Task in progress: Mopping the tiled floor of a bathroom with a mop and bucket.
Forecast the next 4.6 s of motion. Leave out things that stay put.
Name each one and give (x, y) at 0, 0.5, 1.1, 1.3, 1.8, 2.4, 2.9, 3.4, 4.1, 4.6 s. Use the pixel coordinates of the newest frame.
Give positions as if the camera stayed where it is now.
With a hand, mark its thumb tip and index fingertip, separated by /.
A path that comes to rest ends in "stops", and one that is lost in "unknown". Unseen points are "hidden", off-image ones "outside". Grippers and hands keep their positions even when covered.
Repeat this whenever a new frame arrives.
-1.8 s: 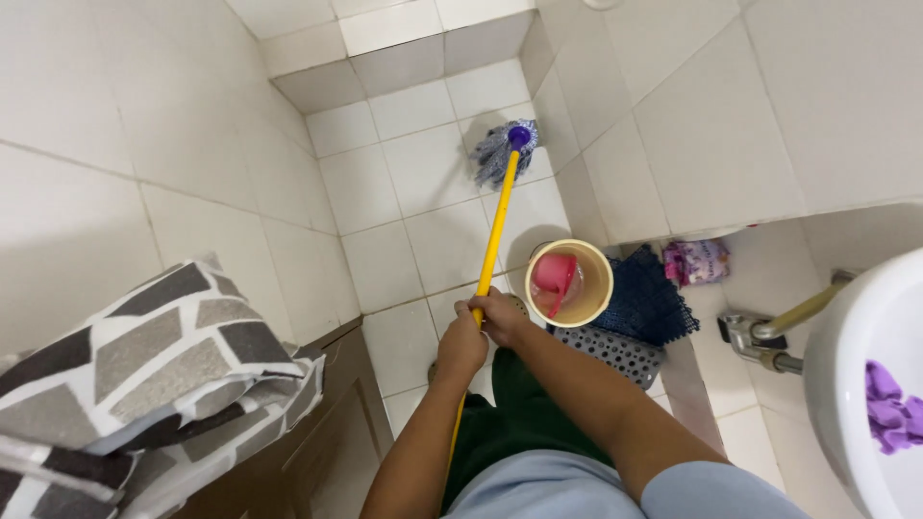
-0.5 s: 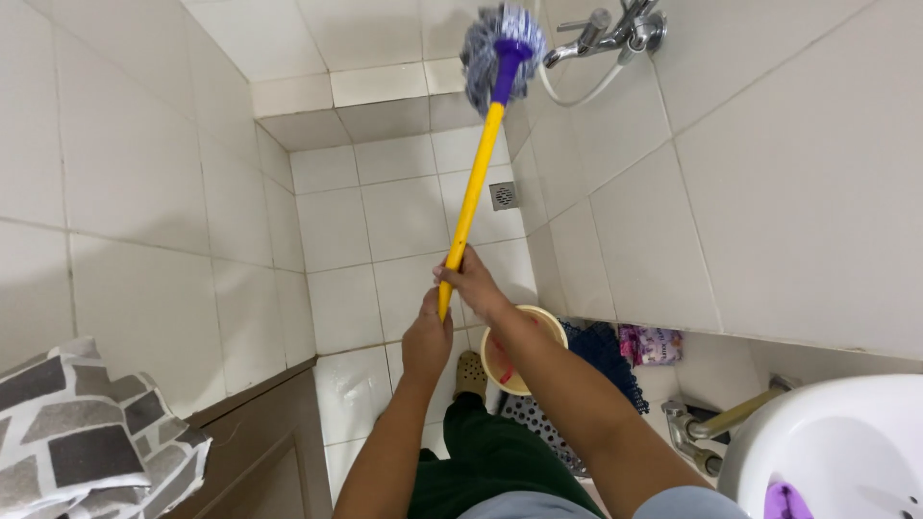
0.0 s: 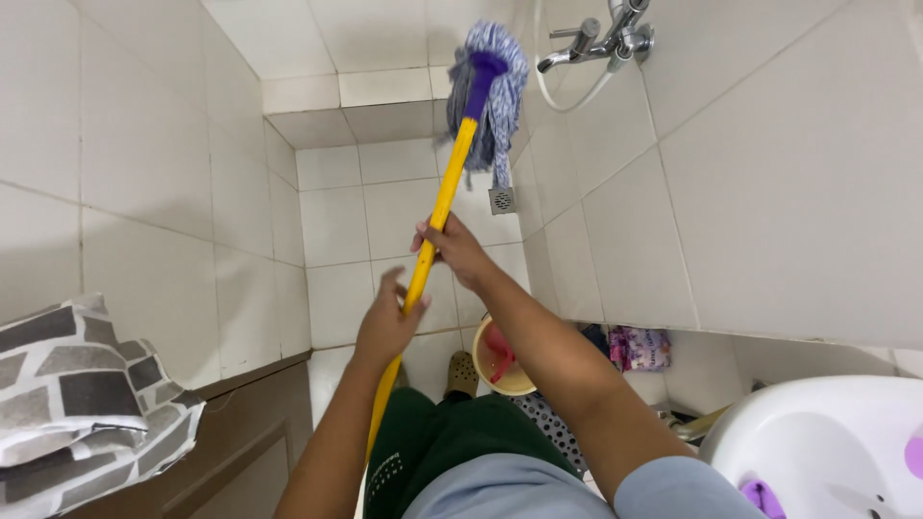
yellow-handled string mop: (451, 180) (435, 210) (411, 216) (418, 224) (461, 268) (452, 260) (452, 272) stops
pink plastic water dipper: (498, 346) (498, 346) (498, 346) (498, 346) (498, 346) (498, 346) (523, 352) (537, 350) (537, 250) (524, 222)
left hand: (426, 299)/(400, 269) (440, 134)/(454, 164) (439, 130)/(450, 143) (448, 142)/(455, 156) (492, 195)/(501, 214) (480, 206)/(485, 218) (470, 215)/(469, 223) (478, 216)/(479, 221) (480, 216)/(474, 215) (488, 219)/(482, 223)
right hand: (420, 225)/(423, 227) (400, 289)/(402, 281) (399, 274)/(392, 265) (483, 213)/(469, 223) (517, 193)/(505, 192) (530, 323)/(530, 327) (513, 383)/(520, 377) (528, 381)/(541, 388) (517, 297)/(526, 294) (511, 262)/(518, 254)

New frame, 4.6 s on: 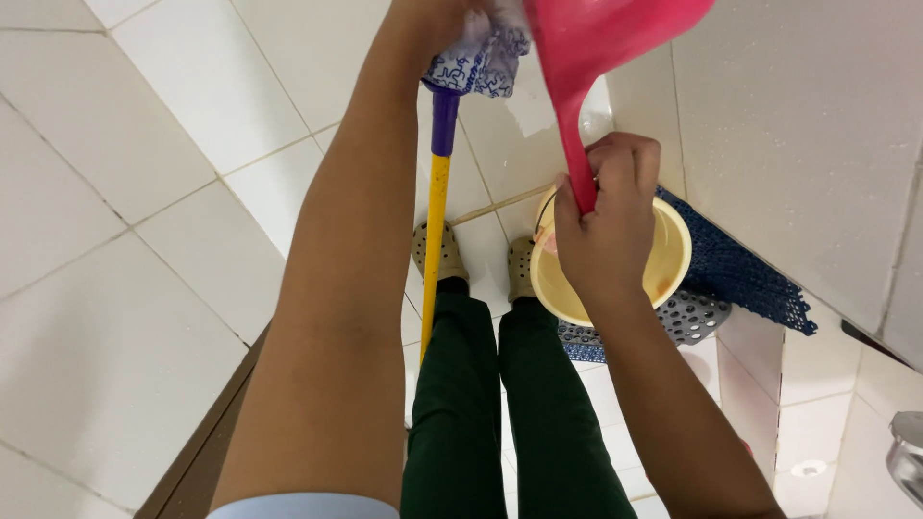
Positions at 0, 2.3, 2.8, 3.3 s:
pink plastic water dipper: (598, 40) (567, 227) (567, 227) hidden

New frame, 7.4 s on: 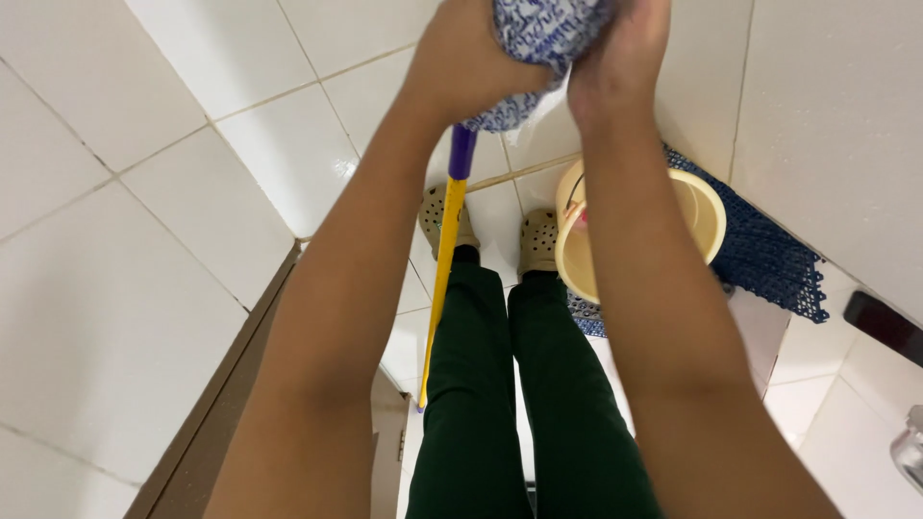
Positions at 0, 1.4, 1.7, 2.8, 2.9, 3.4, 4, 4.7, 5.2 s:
yellow-handled string mop: (456, 190) (460, 191) (463, 186) (465, 202) (460, 199) (448, 278) (419, 413) (391, 512) outside
left hand: (544, 79)/(519, 6) (570, 54)/outside (613, 11)/outside unknown
right hand: outside outside outside (443, 242)/(440, 217) (446, 234)/(445, 214) (428, 296)/(433, 292) (423, 354)/(444, 319) outside outside/(376, 479)

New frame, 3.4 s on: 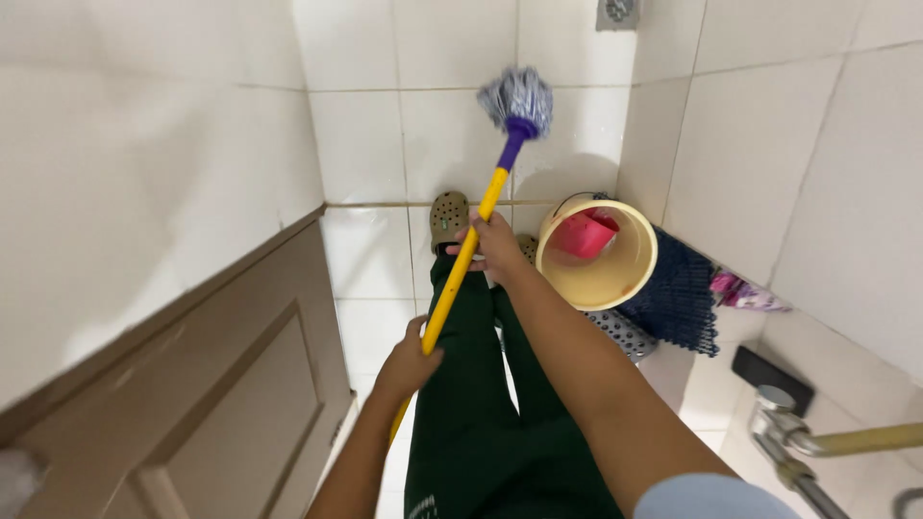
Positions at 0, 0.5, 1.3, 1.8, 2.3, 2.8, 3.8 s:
yellow-handled string mop: (489, 202) (440, 292) (382, 386) (344, 357) (398, 183) (481, 142) (368, 358)
left hand: (449, 356)/(425, 310) (405, 484)/(390, 460) outside outside (324, 454)/(319, 397) (368, 417)/(375, 347) outside
right hand: (471, 211)/(470, 217) (451, 257)/(466, 247) (372, 459)/(380, 449) (341, 428)/(364, 375) (364, 269)/(387, 224) (426, 228)/(437, 194) (334, 424)/(362, 380)

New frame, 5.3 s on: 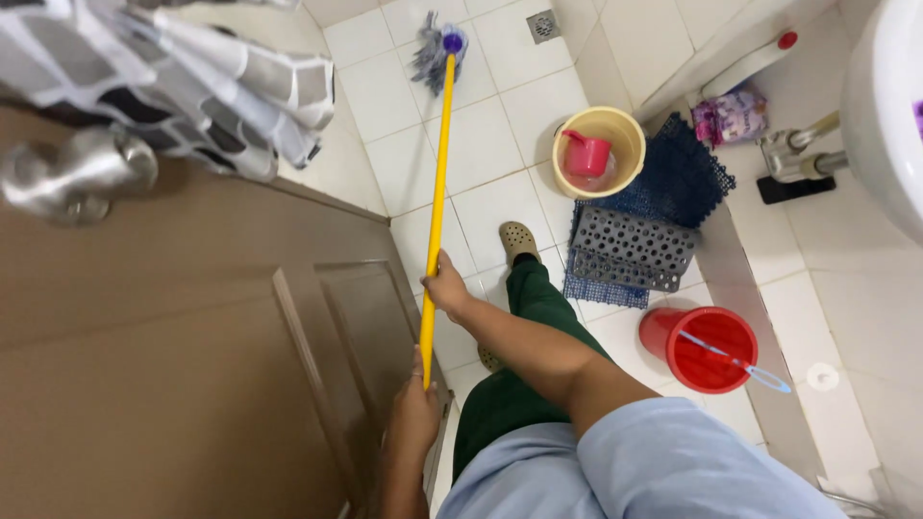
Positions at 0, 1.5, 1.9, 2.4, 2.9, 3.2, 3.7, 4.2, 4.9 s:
yellow-handled string mop: (441, 166) (555, 304) (576, 374) (581, 478) (587, 362) (589, 267) (574, 265) (528, 401) (464, 281)
left hand: (433, 380)/(413, 342) outside/(530, 481) outside/(551, 517) outside outside/(552, 500) (570, 458)/(552, 410) (568, 431)/(533, 386) outside (529, 449)/(481, 423)
right hand: (423, 277)/(439, 249) (539, 416)/(520, 394) (544, 481)/(540, 469) outside (543, 477)/(541, 468) (546, 397)/(541, 388) (550, 375)/(539, 362) outside (505, 403)/(486, 393)

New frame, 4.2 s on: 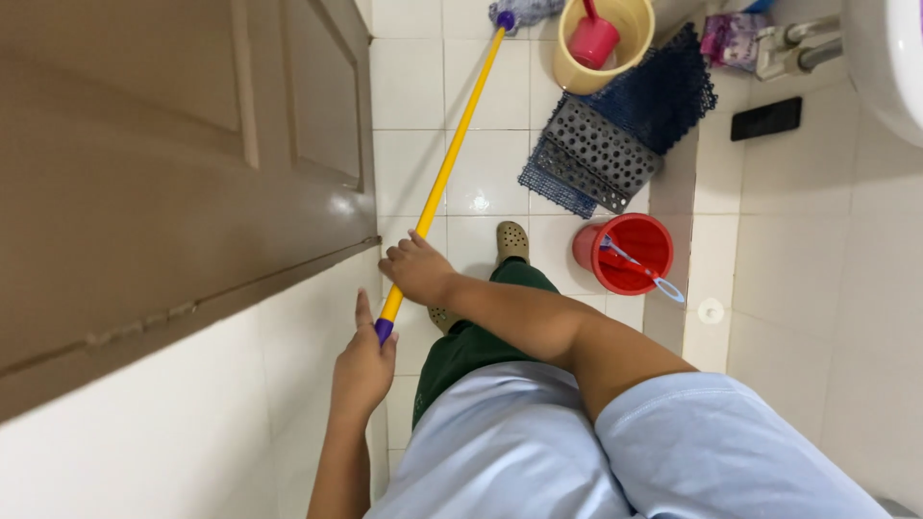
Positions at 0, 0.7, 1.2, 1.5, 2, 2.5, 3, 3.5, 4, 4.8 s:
yellow-handled string mop: (457, 141) (433, 9) outside outside (463, 101) (521, 146) (504, 64) outside (497, 40) (548, 135)
left hand: (394, 336)/(357, 289) (441, 207)/(403, 172) (476, 91)/(431, 72) (472, 135)/(450, 110) (485, 217)/(510, 204) (551, 257)/(562, 253) (532, 187)/(546, 184) (475, 1)/outside (506, 170)/(526, 160) (536, 236)/(549, 237)
right hand: (401, 278)/(392, 270) (433, 166)/(417, 151) (461, 71)/(453, 39) (479, 108)/(493, 73) (508, 270)/(516, 222) (598, 357)/(610, 320) (586, 265)/(591, 228) (515, 44)/(523, 2) (535, 260)/(550, 221) (519, 341)/(545, 318)

